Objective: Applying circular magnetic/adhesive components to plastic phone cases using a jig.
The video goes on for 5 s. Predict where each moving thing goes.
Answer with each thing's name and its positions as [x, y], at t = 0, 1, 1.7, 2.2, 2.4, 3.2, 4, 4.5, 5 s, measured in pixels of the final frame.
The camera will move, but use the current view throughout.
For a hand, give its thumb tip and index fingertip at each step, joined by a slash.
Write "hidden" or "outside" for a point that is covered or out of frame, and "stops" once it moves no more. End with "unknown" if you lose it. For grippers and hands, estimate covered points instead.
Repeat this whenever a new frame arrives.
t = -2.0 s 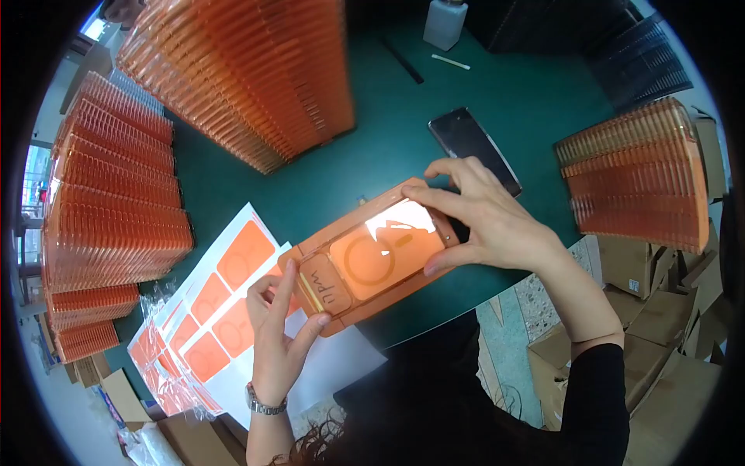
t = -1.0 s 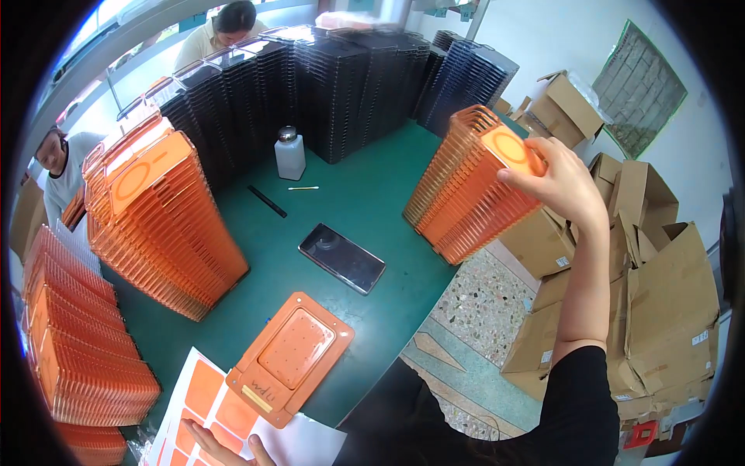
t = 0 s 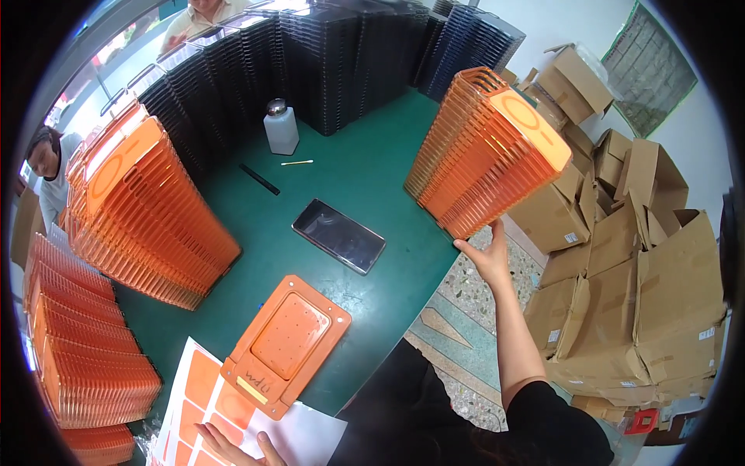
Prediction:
stack of orange phone cases: [483, 155] [446, 102] [437, 91] stops
clear orange phone case: [514, 114] [467, 58] hidden hidden hidden hidden hidden hidden hidden
white sheet with three orange stickers: [265, 429] [265, 429] [247, 456] outside outside outside [232, 450] [217, 431] [217, 431]
orange adhesive sticker: hidden hidden [259, 403] [259, 403] [266, 418] [263, 414] [234, 361] [292, 348] [284, 344]
right hand: [456, 242]/[487, 212] [435, 180]/[464, 149] [439, 155]/[461, 131] [329, 457]/[312, 454] [286, 434]/[272, 425] [279, 439]/[267, 433] [188, 338]/[191, 334] [265, 333]/[261, 328] [294, 322]/[282, 319]

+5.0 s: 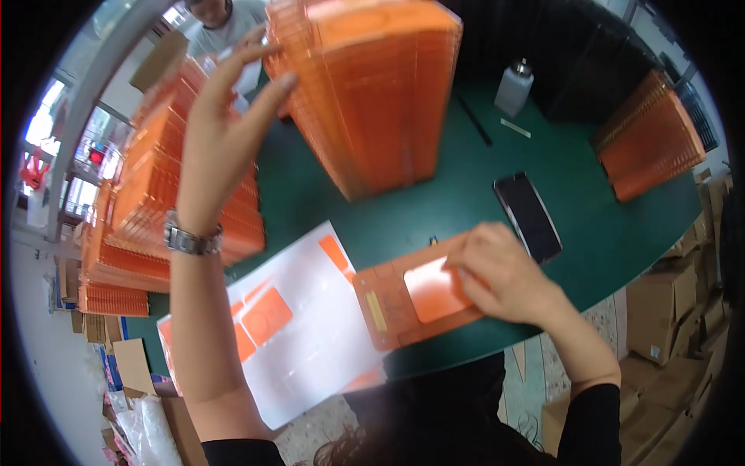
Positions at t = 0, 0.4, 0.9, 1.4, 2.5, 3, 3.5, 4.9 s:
clear orange phone case: [361, 20] [334, 27] [432, 283] [431, 287] [555, 232] [566, 248] [606, 190] [590, 191]
white sheet with three orange stickers: [305, 338] [305, 338] [305, 338] [305, 338] [305, 338] [291, 339] [295, 340] [308, 363]
orange adhesive sticker: [442, 288] [451, 279] [451, 279] [451, 279] [555, 252] [565, 271] [609, 199] [592, 196]
orange adhesive sticker: [267, 316] [267, 316] [267, 316] [267, 316] [267, 316] [267, 316] [267, 316] [293, 346]
left hand: [284, 86]/[273, 55] [235, 103]/[240, 90] [381, 333]/[371, 327] [378, 333]/[337, 283] [318, 338]/[252, 306] [334, 372]/[296, 338] [322, 389]/[299, 358] [363, 396]/[335, 371]
right hand: [465, 275]/[458, 265] [504, 250]/[500, 243] [494, 243]/[484, 241] [477, 243]/[480, 255] [614, 272]/[510, 230] [624, 298]/[526, 252] [600, 208]/[620, 197] [343, 348]/[336, 338]

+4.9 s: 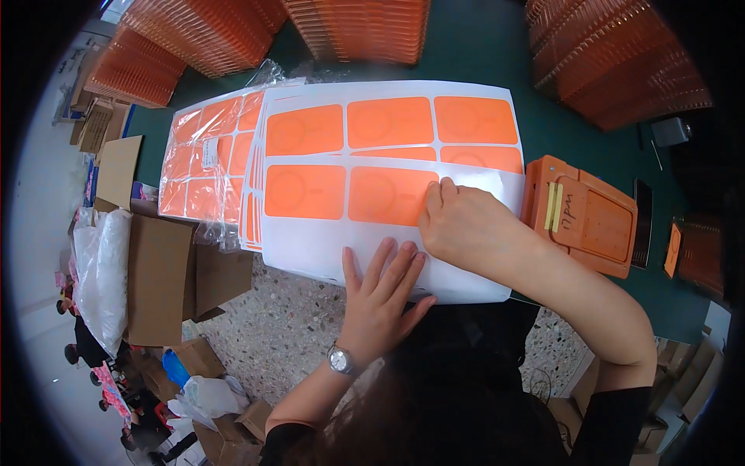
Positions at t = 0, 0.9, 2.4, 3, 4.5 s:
clear orange phone case: hidden hidden hidden [560, 220] [672, 183]
white sheet with three orange stickers: [390, 227] [405, 226] [519, 209] stops
orange adhesive sticker: [391, 196] [397, 128] [601, 229] [595, 226] [675, 204]
right hand: [451, 230]/[448, 214] [432, 111]/[448, 112] [626, 216]/[626, 220] [645, 224]/[632, 214] [656, 238]/[685, 208]

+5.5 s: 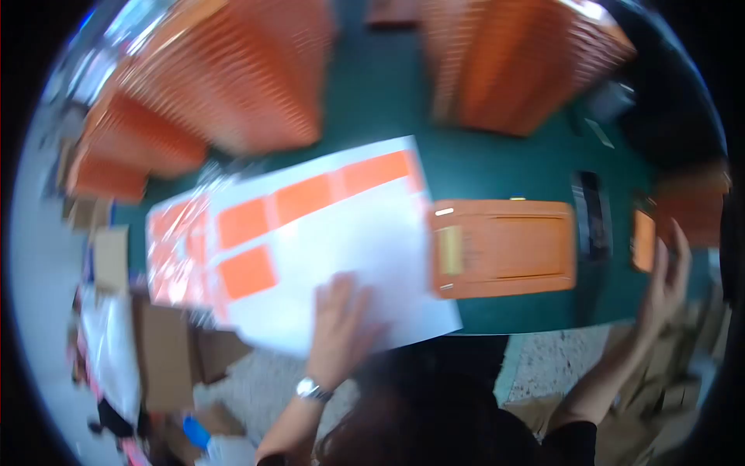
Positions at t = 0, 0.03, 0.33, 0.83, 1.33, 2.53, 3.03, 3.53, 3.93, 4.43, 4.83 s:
clear orange phone case: hidden hidden hidden hidden hidden hidden hidden hidden outside [492, 235] [507, 244]
white sheet with three orange stickers: [338, 270] [342, 264] [332, 279] [341, 282] [342, 286] [335, 285] [379, 259] stops
orange adhesive sticker: [247, 273] [247, 273] [247, 273] [252, 275] [245, 277] [202, 244] [541, 236] [526, 247] [523, 247] stops
left hand: [359, 329]/[347, 292] [372, 327]/[361, 288] [354, 329]/[335, 304] [363, 328]/[345, 305] [359, 327]/[338, 301] [357, 327]/[338, 299] [292, 206]/[286, 163] outside outside [431, 270]/[427, 264] [440, 282]/[420, 220]
right hand: [643, 245]/[654, 226] [639, 259]/[647, 231] [306, 305]/[302, 299] [305, 284]/[301, 275] [257, 261]/[257, 255] [215, 212]/[218, 203] [583, 209]/[571, 209] [556, 223]/[545, 223] [554, 230]/[554, 217] [591, 225]/[580, 213] [558, 225]/[551, 238]

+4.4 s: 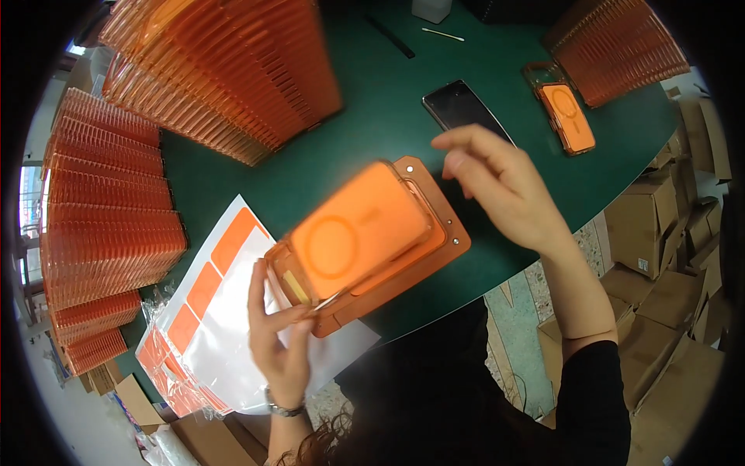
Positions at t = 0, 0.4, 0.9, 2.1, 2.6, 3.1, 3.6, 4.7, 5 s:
clear orange phone case: [353, 239] [363, 246] [366, 245] [583, 146] [602, 157] [615, 146] [565, 91] [563, 115] [563, 115]
white sheet with nine orange stickers: hidden hidden hidden hidden [237, 326] [237, 326] [237, 326] [233, 340] [230, 345]
orange adhesive sticker: [407, 254] [407, 254] [407, 254] [586, 177] [602, 195] [611, 182] [570, 96] [568, 122] [568, 122]
left hand: [303, 314]/[299, 309] [322, 317]/[265, 278] [330, 317]/[268, 268] [288, 368]/[266, 344] [304, 338]/[286, 315] [325, 299]/[313, 277] [322, 290]/[313, 271] [316, 366]/[285, 340] [317, 374]/[288, 352]
right hand: [453, 163]/[437, 153] [414, 187]/[425, 199] [436, 253]/[404, 176] [656, 214]/[525, 149] [671, 242]/[569, 167] [680, 231]/[578, 121] [556, 108]/[582, 98] [448, 316]/[434, 301] [353, 359]/[333, 350]

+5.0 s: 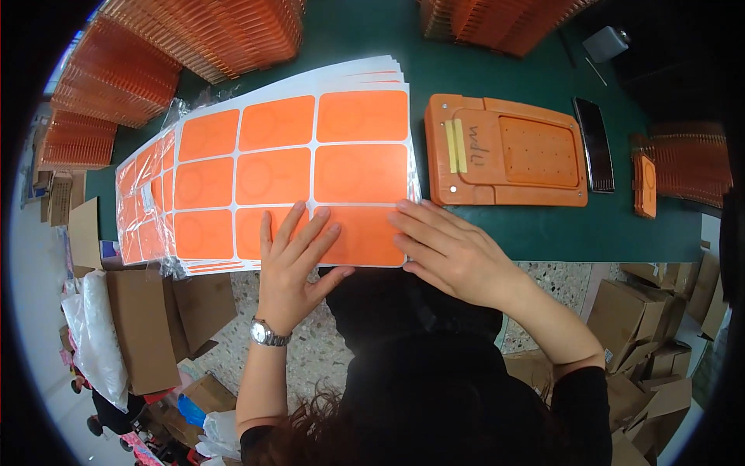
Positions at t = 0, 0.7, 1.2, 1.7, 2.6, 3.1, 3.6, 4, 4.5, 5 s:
orange jig: [508, 151] [508, 151] [508, 151] [508, 158] [490, 75] stops
white sheet with nine orange stickers: [279, 177] [279, 176] [282, 170] [286, 172] [284, 177] [286, 178] [282, 175] [284, 172] [315, 153] [429, 18]
orange adhesive sticker: [363, 235] [363, 235] [363, 235] [363, 235] [363, 235] [363, 235] [369, 236] [351, 235] [559, 77] [501, 85]
left hand: [346, 271]/[336, 225] [378, 275]/[378, 274] [375, 275]/[376, 279] [380, 274]/[386, 265] [402, 271]/[405, 251] [210, 238]/[199, 217] [338, 185]/[362, 154] [332, 162]/[352, 136] [323, 123]/[334, 102] unknown
right hand: [415, 265]/[405, 243] [406, 272]/[403, 252] [407, 284]/[399, 265] [513, 215]/[518, 114] [499, 129]/[509, 42] [466, 190]/[480, 125] [401, 239]/[397, 215] [369, 221]/[369, 215] [579, 107]/[593, 96] [511, 108]/[520, 100]

